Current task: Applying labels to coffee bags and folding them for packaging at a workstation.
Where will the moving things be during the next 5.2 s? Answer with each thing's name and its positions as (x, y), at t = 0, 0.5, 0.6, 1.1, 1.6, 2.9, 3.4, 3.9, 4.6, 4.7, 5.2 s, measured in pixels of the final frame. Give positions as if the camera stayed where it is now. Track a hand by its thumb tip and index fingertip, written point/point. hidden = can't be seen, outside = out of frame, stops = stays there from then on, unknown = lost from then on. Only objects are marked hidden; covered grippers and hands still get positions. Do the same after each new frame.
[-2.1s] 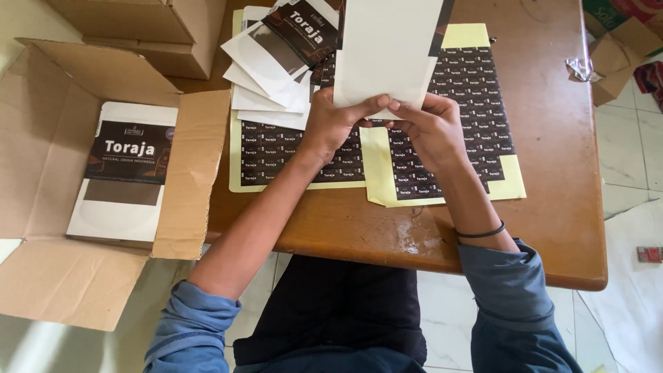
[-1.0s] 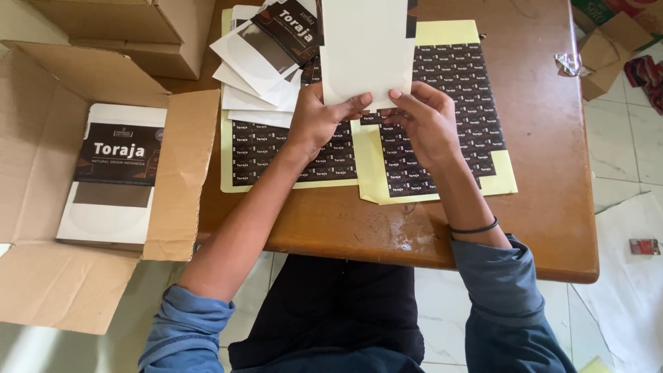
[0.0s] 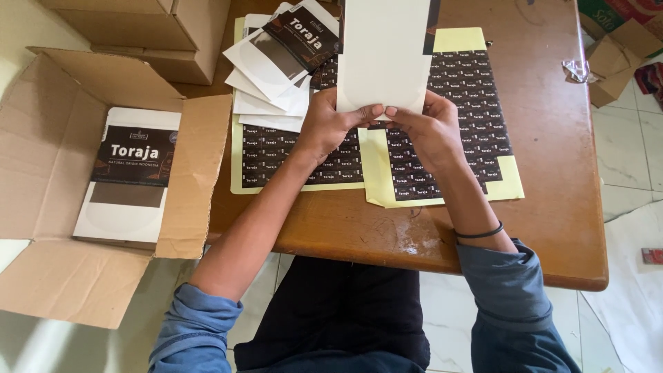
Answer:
white coffee pouch with dark label: (385, 47) (388, 49) (387, 49) (390, 49) (377, 55) (377, 56) (377, 57) (378, 59) (373, 55) (376, 54) (381, 54)
right hand: (384, 109)/(393, 99) (386, 106)/(393, 93) (385, 105)/(393, 94) (387, 105)/(396, 91) (381, 110)/(389, 92) (381, 113)/(386, 98) (379, 114)/(385, 98) (378, 113)/(385, 94) (466, 61)/(443, 57) (420, 82)/(412, 82) (386, 112)/(395, 89)

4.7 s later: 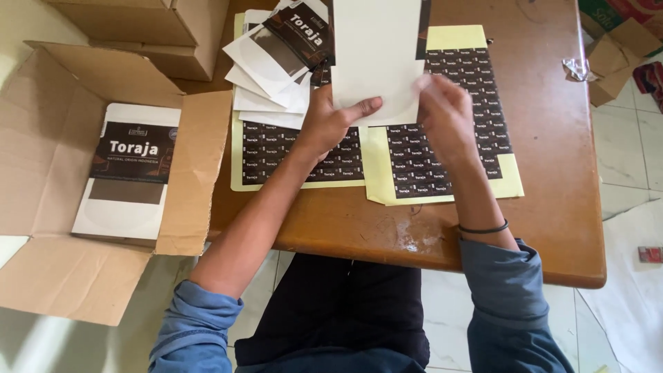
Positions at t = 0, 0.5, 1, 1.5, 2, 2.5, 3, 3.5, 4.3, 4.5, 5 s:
white coffee pouch with dark label: (377, 54) (382, 54) (382, 55) (383, 55) (386, 55) (385, 53) (382, 48) (382, 50) (387, 58) (389, 61) (381, 69)
left hand: (386, 102)/(374, 97) (389, 115)/(372, 101) (390, 112)/(372, 96) (387, 110)/(369, 94) (388, 110)/(375, 99) (388, 108)/(378, 97) (385, 103)/(374, 93) (386, 103)/(374, 95) (392, 106)/(382, 99) stops
right hand: (421, 82)/(413, 83) (387, 112)/(396, 89) (383, 115)/(392, 89) (383, 112)/(390, 92) (384, 113)/(393, 98) (388, 108)/(391, 98) (385, 113)/(390, 109) (387, 112)/(391, 111) (387, 108)/(395, 99) (385, 110)/(393, 98) (382, 111)/(390, 101)

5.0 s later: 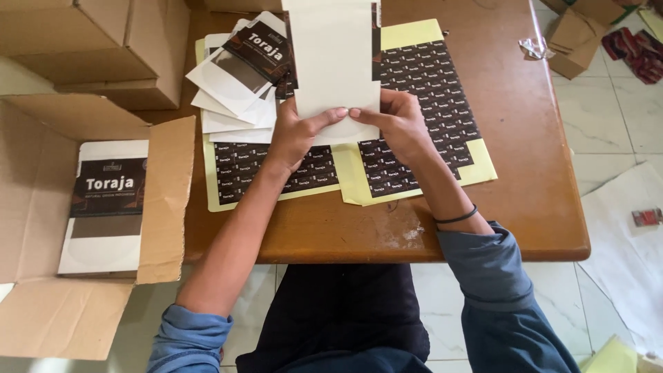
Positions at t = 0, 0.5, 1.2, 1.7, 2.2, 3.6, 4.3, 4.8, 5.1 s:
white coffee pouch with dark label: (334, 74) (338, 77) (340, 90) (343, 89) (343, 94) (342, 106) (344, 115) (344, 120) (349, 125)
left hand: (347, 111)/(336, 100) (353, 110)/(341, 105) (349, 109)/(341, 106) (345, 95)/(346, 106) (347, 97)/(347, 108) (347, 99)/(338, 106) (346, 100)/(334, 105) (348, 101)/(334, 105) (354, 105)/(342, 107)
right hand: (340, 114)/(347, 103) (345, 110)/(353, 104) (350, 109)/(357, 103) (352, 104)/(356, 106) (350, 105)/(354, 104) (351, 101)/(359, 102) (362, 104)/(369, 104) (356, 94)/(361, 92) (363, 91)/(369, 73)

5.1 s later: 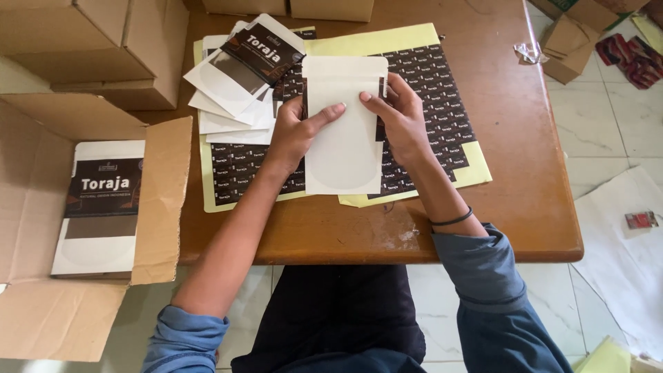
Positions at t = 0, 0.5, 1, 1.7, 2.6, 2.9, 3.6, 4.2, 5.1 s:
white coffee pouch with dark label: (344, 125) (335, 134) (341, 144) (339, 153) (342, 157) (339, 158) (334, 149) (298, 160) (312, 149)
left hand: (349, 105)/(337, 108) (324, 95)/(312, 77) (336, 93)/(331, 93) (345, 104)/(333, 113) (348, 109)/(338, 118) (340, 108)/(333, 116) (320, 95)/(317, 111) (268, 106)/(253, 138) (321, 223)/(292, 174)
right hand: (359, 92)/(364, 75) (386, 73)/(422, 39) (357, 98)/(364, 100) (346, 99)/(353, 108) (345, 112)/(358, 92) (345, 113)/(356, 92) (356, 105)/(356, 87) (322, 171)/(327, 161) (328, 201)/(337, 191)

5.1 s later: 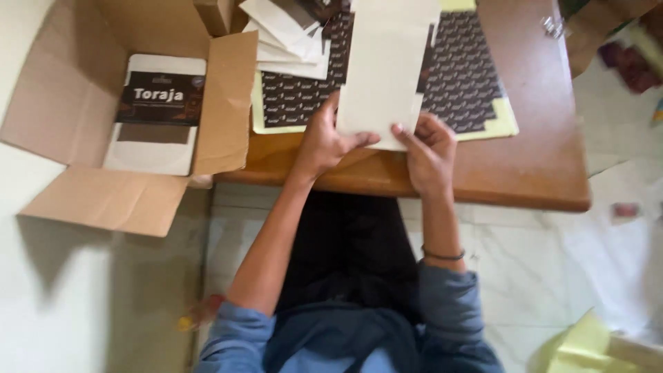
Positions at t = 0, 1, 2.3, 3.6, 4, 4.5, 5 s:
white coffee pouch with dark label: (385, 70) (401, 64) (386, 81) (383, 114) (382, 116) (381, 129) (382, 135)
left hand: (380, 144)/(357, 98) (359, 114)/(361, 110) (361, 111)/(358, 106) (381, 125)/(366, 120) (392, 123)/(370, 115) (387, 117)/(371, 118) (357, 95)/(359, 94)
right hand: (390, 124)/(399, 117) (417, 128)/(402, 131) (407, 117)/(403, 114) (387, 133)/(397, 118) (378, 135)/(395, 116) (397, 115)/(402, 118) (395, 104)/(406, 98)

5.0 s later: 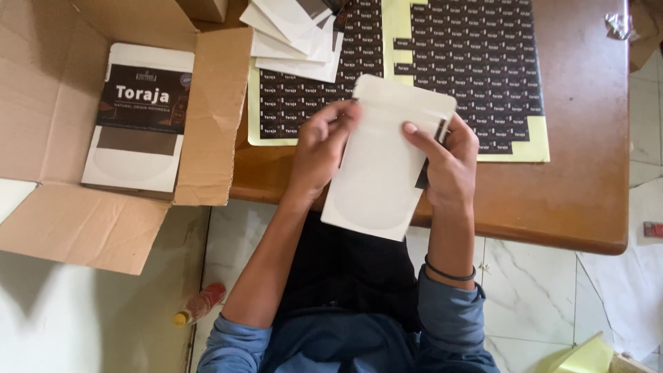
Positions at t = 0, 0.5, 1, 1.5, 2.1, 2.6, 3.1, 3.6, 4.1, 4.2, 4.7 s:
white coffee pouch with dark label: (385, 159) (394, 171) (399, 169) (402, 164) (404, 152) (387, 145) (384, 142) (383, 138) (380, 136) (380, 135) (373, 130)
left hand: (356, 112)/(362, 107) (364, 108)/(363, 116) (368, 123)/(371, 140) (369, 131)/(369, 157) (366, 132)/(355, 169) (387, 156)/(371, 167) (386, 148)/(367, 163) (388, 144)/(368, 160) (385, 142)/(366, 157) (384, 140)/(366, 155) (378, 131)/(361, 147)
right hand: (402, 123)/(416, 115) (411, 135)/(424, 134) (423, 131)/(436, 130) (426, 128)/(441, 126) (427, 113)/(438, 118) (455, 111)/(432, 134) (456, 120)/(426, 152) (435, 131)/(419, 152) (430, 138)/(426, 143) (430, 142)/(425, 147) (418, 150)/(419, 153)

